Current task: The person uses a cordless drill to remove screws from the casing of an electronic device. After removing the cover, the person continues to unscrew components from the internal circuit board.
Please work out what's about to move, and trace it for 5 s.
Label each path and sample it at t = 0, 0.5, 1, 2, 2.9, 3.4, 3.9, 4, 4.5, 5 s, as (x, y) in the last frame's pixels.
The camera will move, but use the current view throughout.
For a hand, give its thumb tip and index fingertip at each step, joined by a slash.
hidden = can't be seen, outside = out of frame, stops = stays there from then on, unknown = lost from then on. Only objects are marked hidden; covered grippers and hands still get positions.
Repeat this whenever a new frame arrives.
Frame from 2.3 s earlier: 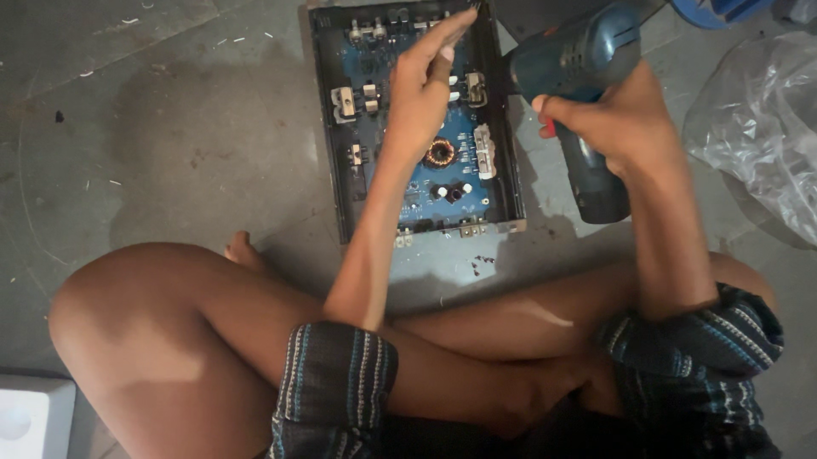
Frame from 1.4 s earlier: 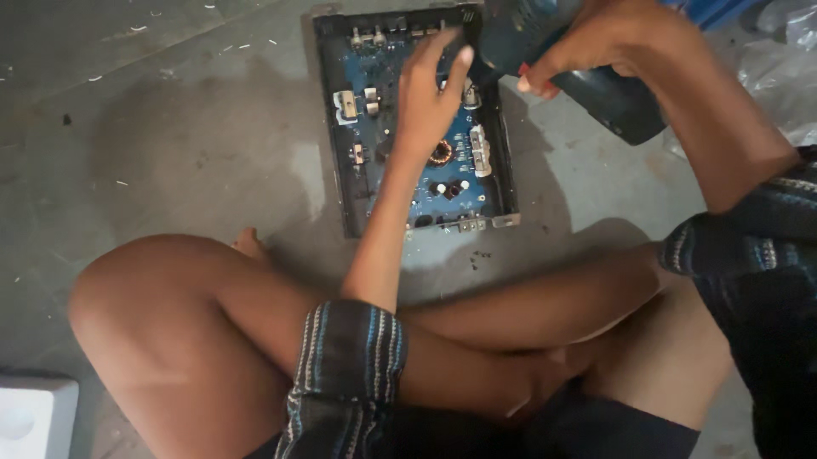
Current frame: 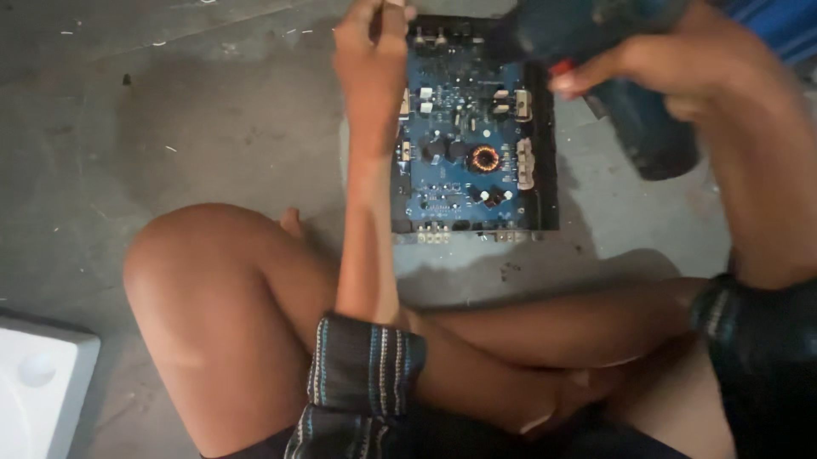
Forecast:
dark teal cordless drill: (606, 51) (489, 54) (494, 59) (465, 31) (463, 25) (525, 36) (691, 133) (723, 128) (720, 153) (713, 158)
open amplifier casing with blue circuit board: (467, 130) (467, 130) (467, 130) (467, 130) (467, 130) (467, 130) (442, 156) (453, 148) (456, 138) (472, 150)
left hand: outside/(402, 1) (450, 8)/(461, 5) (456, 16)/(462, 13) outside outside (392, 78)/(361, 82) (374, 111)/(357, 133) (375, 121)/(359, 144) (379, 136)/(362, 158) (490, 184)/(494, 171)
right hand: (566, 95)/(563, 57) (464, 99)/(464, 72) (471, 98)/(482, 75) (464, 82)/(471, 62) (474, 89)/(462, 59) (502, 79)/(504, 58) (644, 156)/(664, 103) (669, 143)/(684, 114) (676, 139)/(681, 128) (665, 138)/(674, 128)

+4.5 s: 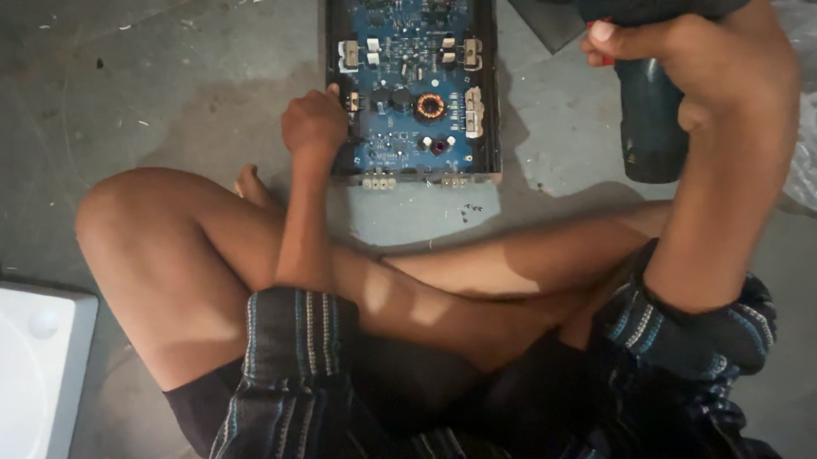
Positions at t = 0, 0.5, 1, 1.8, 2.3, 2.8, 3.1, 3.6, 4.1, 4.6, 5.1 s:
dark teal cordless drill: (645, 45) (640, 53) (649, 64) (649, 113) (644, 120) (644, 121) (642, 120) (605, 128) (599, 128) (565, 116) (550, 88)
left hand: (334, 87)/(323, 113) (443, 122)/(445, 107) (482, 137)/(483, 131) (493, 119)/(498, 105) (495, 130)/(504, 108) (487, 129)/(504, 109) (482, 132)/(505, 115) (479, 141)/(499, 128) (474, 144)/(493, 125) (587, 82)/(587, 77) (578, 30)/(565, 40)
right hand: (599, 36)/(603, 22) (589, 37)/(598, 25) (587, 52)/(604, 44) (606, 148)/(611, 88) (603, 163)/(599, 136) (599, 162)/(596, 129) (600, 165)/(595, 139) (575, 173)/(569, 138) (569, 167)/(561, 134) (548, 166)/(556, 140) (548, 145)/(569, 135)

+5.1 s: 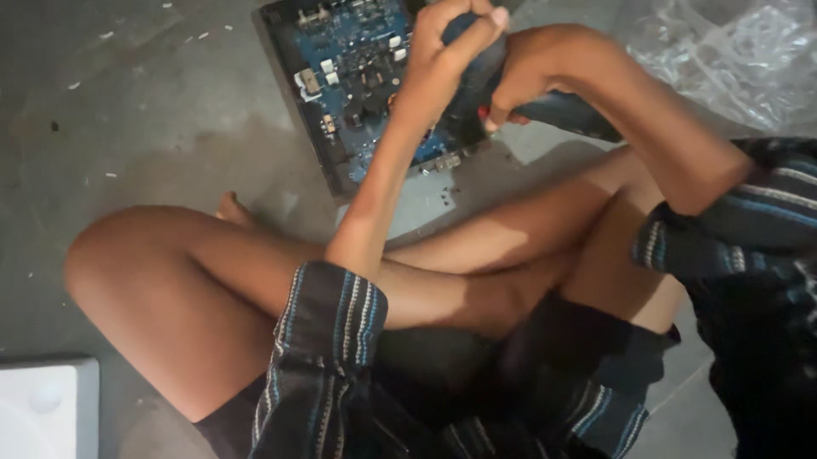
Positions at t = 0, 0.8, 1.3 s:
left hand: (497, 21)/(488, 32) (521, 24)/(510, 33) (518, 23)/(509, 32)

